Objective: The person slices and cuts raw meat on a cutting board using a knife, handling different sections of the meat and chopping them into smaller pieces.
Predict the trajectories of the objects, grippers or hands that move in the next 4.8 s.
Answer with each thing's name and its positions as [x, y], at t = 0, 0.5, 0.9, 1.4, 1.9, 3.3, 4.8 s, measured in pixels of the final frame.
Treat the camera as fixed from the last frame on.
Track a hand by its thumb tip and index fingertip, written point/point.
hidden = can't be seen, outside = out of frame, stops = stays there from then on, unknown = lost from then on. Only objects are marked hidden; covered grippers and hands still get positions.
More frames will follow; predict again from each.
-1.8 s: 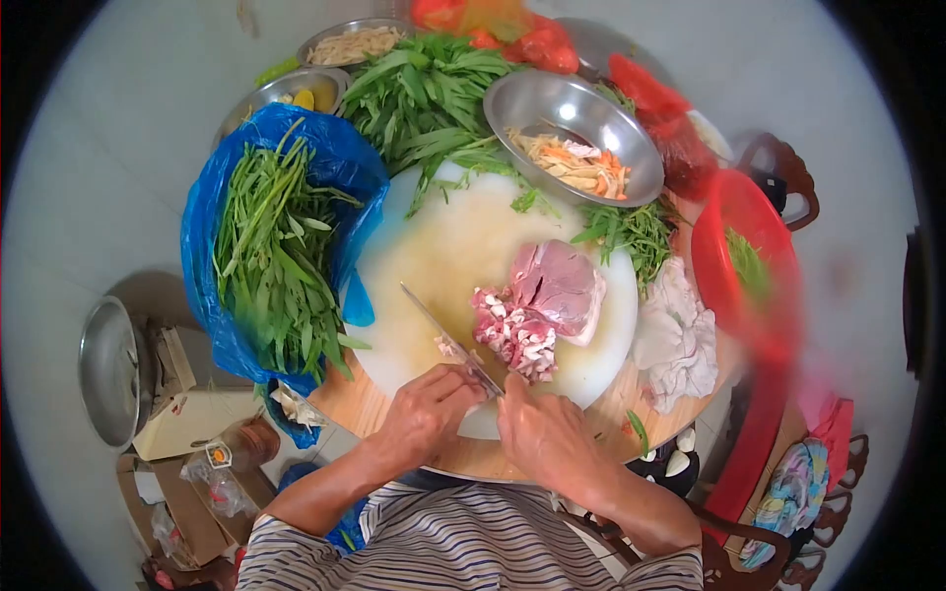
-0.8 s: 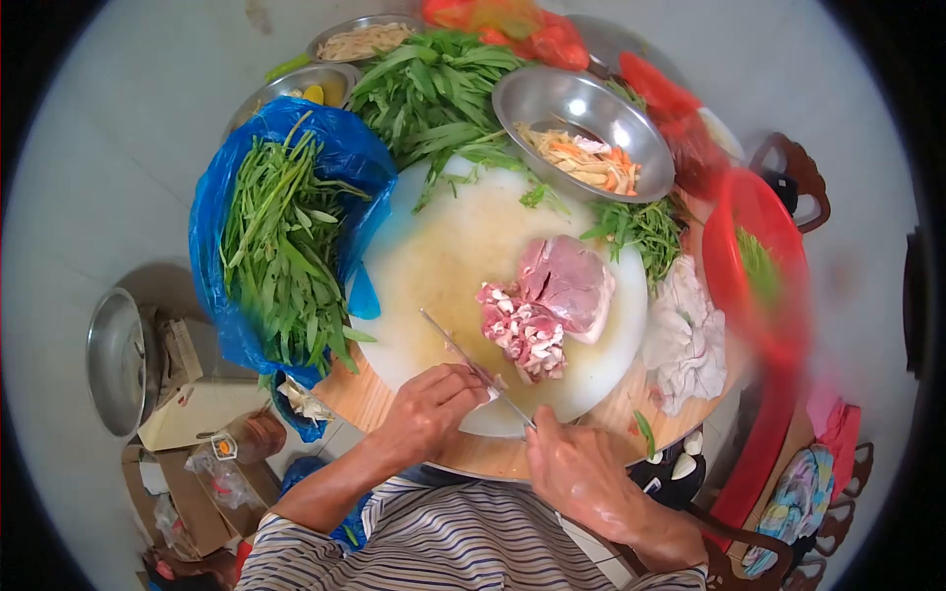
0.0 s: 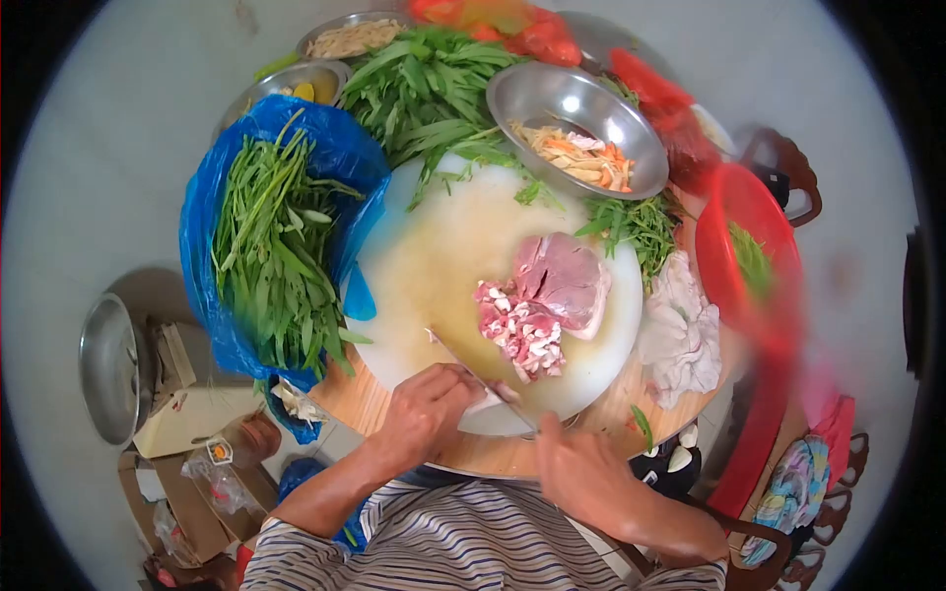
steel cleaver: [482, 381] [476, 344] [485, 355] [432, 335] [479, 357] [459, 349] [484, 371]
small strip of raw pork: [482, 394] [481, 386] [479, 382] [466, 372] [477, 383] [470, 374] [472, 387]
left hand: [458, 411]/[475, 394] [461, 411]/[477, 396] [470, 420]/[489, 400] [467, 429]/[488, 404] [451, 419]/[477, 397] [463, 415]/[481, 401] [454, 428]/[476, 409]
right hand: [544, 453]/[550, 436] [533, 410]/[539, 391] [539, 428]/[553, 417] [503, 402]/[513, 387] [533, 430]/[548, 426] [509, 428]/[522, 419] [529, 447]/[547, 446]

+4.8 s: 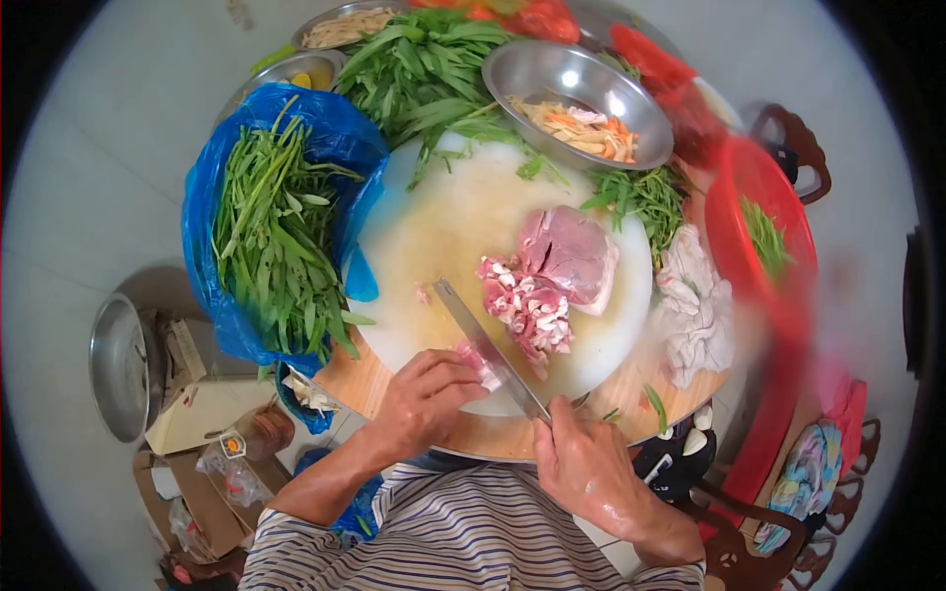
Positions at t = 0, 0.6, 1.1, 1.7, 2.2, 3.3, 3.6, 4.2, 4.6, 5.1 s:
steel cleaver: [489, 349] [487, 351] [496, 373] [483, 366] [469, 345] [462, 248] [493, 323] [474, 362] [438, 333] [470, 360]
small strip of raw pork: [477, 366] [481, 366] [476, 368] [476, 370] [473, 365] [457, 351] [468, 370] [469, 371] [460, 359] [468, 370]
left hand: [460, 410]/[482, 388] [463, 404]/[489, 380] [464, 403]/[486, 383] [465, 395]/[479, 382] [465, 395]/[478, 382] [461, 400]/[478, 386] [452, 383]/[462, 381] [456, 405]/[476, 381] stops
right hand: [537, 428]/[556, 426] [535, 433]/[549, 427] [546, 453]/[558, 446] [537, 449]/[549, 437] [518, 422]/[532, 414] [503, 329]/[520, 323] [539, 408]/[554, 401] [532, 436]/[546, 428] [505, 406]/[516, 396] [536, 440]/[544, 424]

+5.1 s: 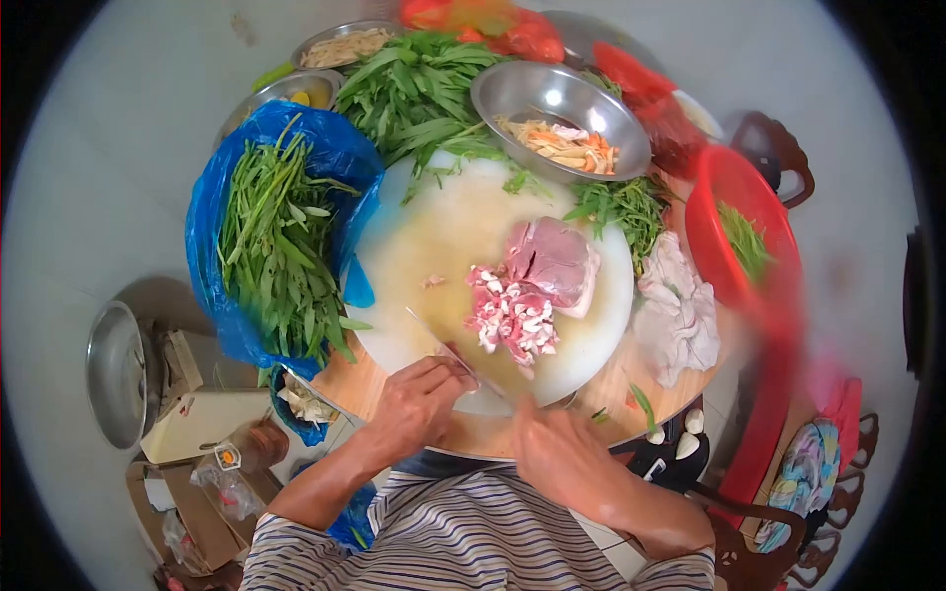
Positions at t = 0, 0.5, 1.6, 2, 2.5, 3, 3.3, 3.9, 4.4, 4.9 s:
steel cleaver: [461, 361] [468, 312] [454, 356] [452, 359] [462, 367] [484, 317] [582, 277] [646, 287] [648, 298] [548, 366]
large chunk of raw pork: [551, 263] [551, 263] [551, 263] [551, 263] [551, 263] [551, 263] [551, 263] [558, 265] [562, 268] [568, 181]
left hand: [448, 407]/[468, 381] [440, 402]/[458, 381] [446, 407]/[465, 385] [446, 412]/[466, 387] [450, 405]/[467, 389] [455, 391]/[472, 376] [509, 331]/[513, 321] [562, 254]/[514, 193] [571, 272]/[534, 212] [561, 172]/[539, 144]
right hand: [526, 434]/[533, 420] [528, 387]/[541, 379] [514, 423]/[530, 415] [515, 429]/[529, 417] [517, 430]/[531, 424] [530, 385]/[542, 379] [602, 362]/[609, 357] [646, 371]/[639, 365] [647, 372]/[640, 361] [608, 425]/[620, 421]

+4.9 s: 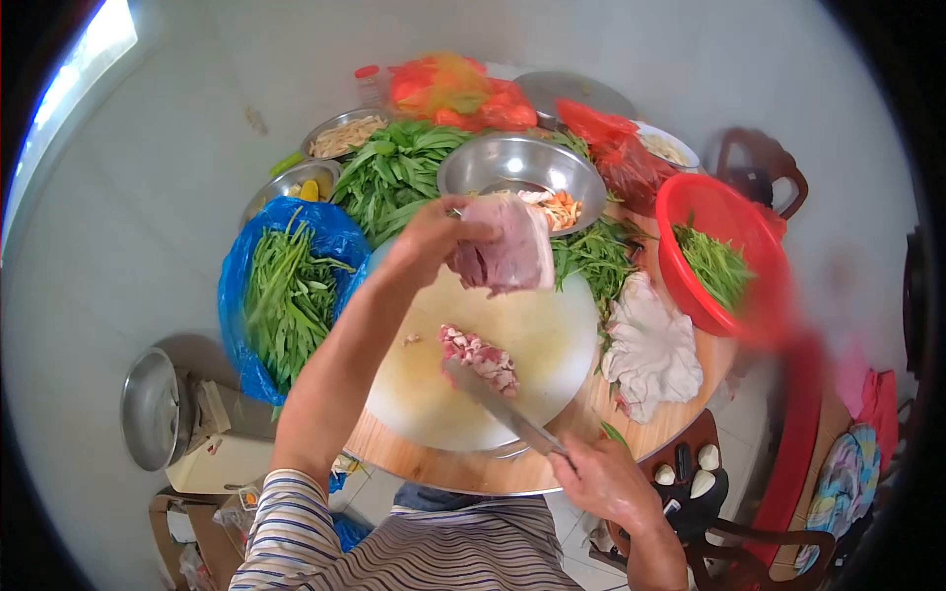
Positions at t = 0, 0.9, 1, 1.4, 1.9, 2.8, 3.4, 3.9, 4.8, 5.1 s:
steel cleaver: [495, 403] [427, 355] [469, 325] [554, 294] [474, 356] [516, 327] [590, 325] [593, 333] [564, 340] [554, 340]
large chunk of raw pork: [503, 244] [365, 270] [369, 281] [449, 376] stops
pile of diced pork: [480, 359] [504, 326] [505, 317] [507, 326] [507, 326] [476, 323] [516, 337] [530, 351] [503, 322] [503, 322]
left hand: [493, 238]/[484, 215] [342, 256]/[347, 229] [350, 267]/[358, 238] [446, 355]/[456, 314] [397, 395]/[383, 361] [467, 355]/[450, 310] [515, 308]/[517, 277] [554, 311]/[578, 303] [460, 328]/[458, 276] [463, 358]/[467, 296]
right hand: [555, 456]/[570, 453] [464, 390]/[477, 394] [506, 374]/[517, 380] [571, 358]/[576, 361] [510, 418]/[521, 422] [537, 395]/[537, 405] [594, 400]/[589, 406] [605, 404]/[596, 414] [570, 414]/[566, 413] [560, 410]/[557, 411]

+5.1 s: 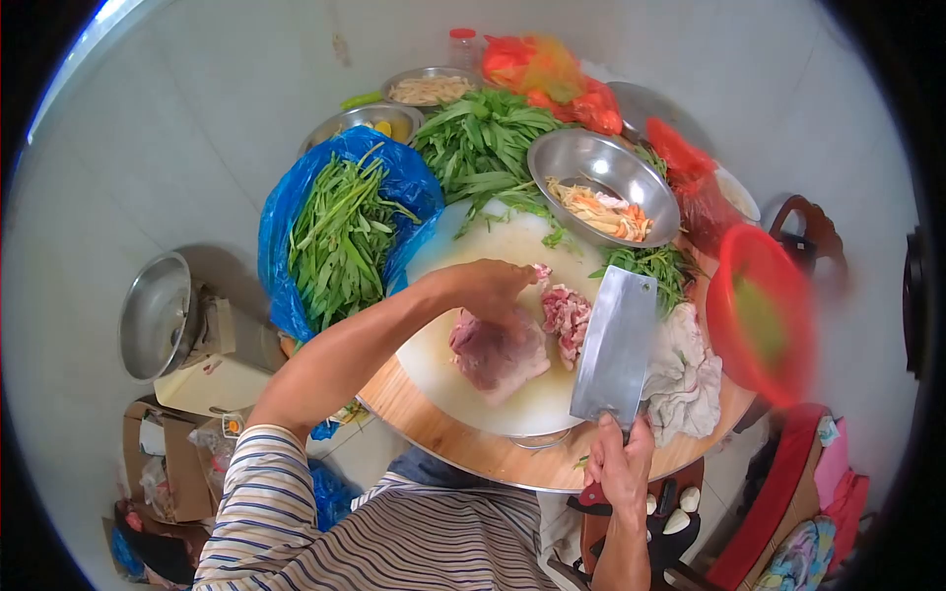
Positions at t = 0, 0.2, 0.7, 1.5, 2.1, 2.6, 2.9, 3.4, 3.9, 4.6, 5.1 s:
steel cleaver: [615, 346] [618, 350] [589, 337] [492, 325] [492, 340] [477, 302] [483, 299] [474, 280] [479, 284] [475, 290] [515, 270]
large chunk of raw pork: [498, 350] [500, 356] [479, 320] [461, 340] stops
left hand: [518, 340]/[533, 279] [510, 360]/[530, 301] [461, 321]/[440, 278] [458, 365]/[473, 344] [455, 368]/[479, 339] [454, 369]/[479, 343] [459, 362]/[479, 343] [463, 356]/[481, 344] [466, 363]/[485, 342] [466, 355]/[482, 346] [468, 353]/[478, 345]
right hand: [605, 415]/[599, 415] [606, 417]/[602, 416] [585, 405]/[578, 410] [513, 403]/[523, 391] [514, 416]/[525, 404] [509, 370]/[520, 370] [507, 366]/[524, 366] [498, 342]/[510, 344] [504, 349]/[516, 351] [503, 352]/[511, 350] [549, 330]/[557, 335]

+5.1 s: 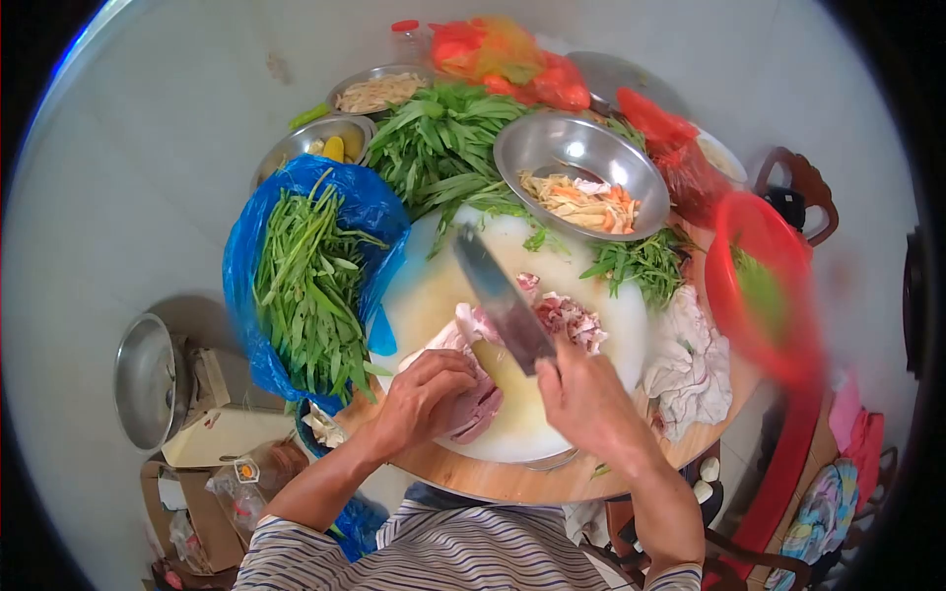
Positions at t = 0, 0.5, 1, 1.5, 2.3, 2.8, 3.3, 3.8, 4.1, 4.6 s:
steel cleaver: [500, 297] [452, 312] [506, 332] [467, 342] [470, 345] [476, 361] [489, 371] [519, 362] [470, 342] [433, 303]
oval pork slice with fat edge: [479, 324] [479, 324] [513, 309] stops
left hand: [462, 390]/[471, 384] [458, 394]/[473, 381] [462, 396]/[468, 378] [460, 394]/[464, 379] [458, 396]/[469, 381] [460, 390]/[470, 378] [458, 384]/[464, 378] [446, 377]/[453, 365] stops
right hand: [547, 360]/[555, 360] [494, 368]/[506, 368] [549, 401]/[562, 391] [513, 417]/[528, 400] [513, 414]/[526, 408] [518, 425]/[531, 422] [539, 439]/[550, 435] [561, 443]/[575, 436] [515, 402]/[527, 405] [477, 352]/[491, 353]

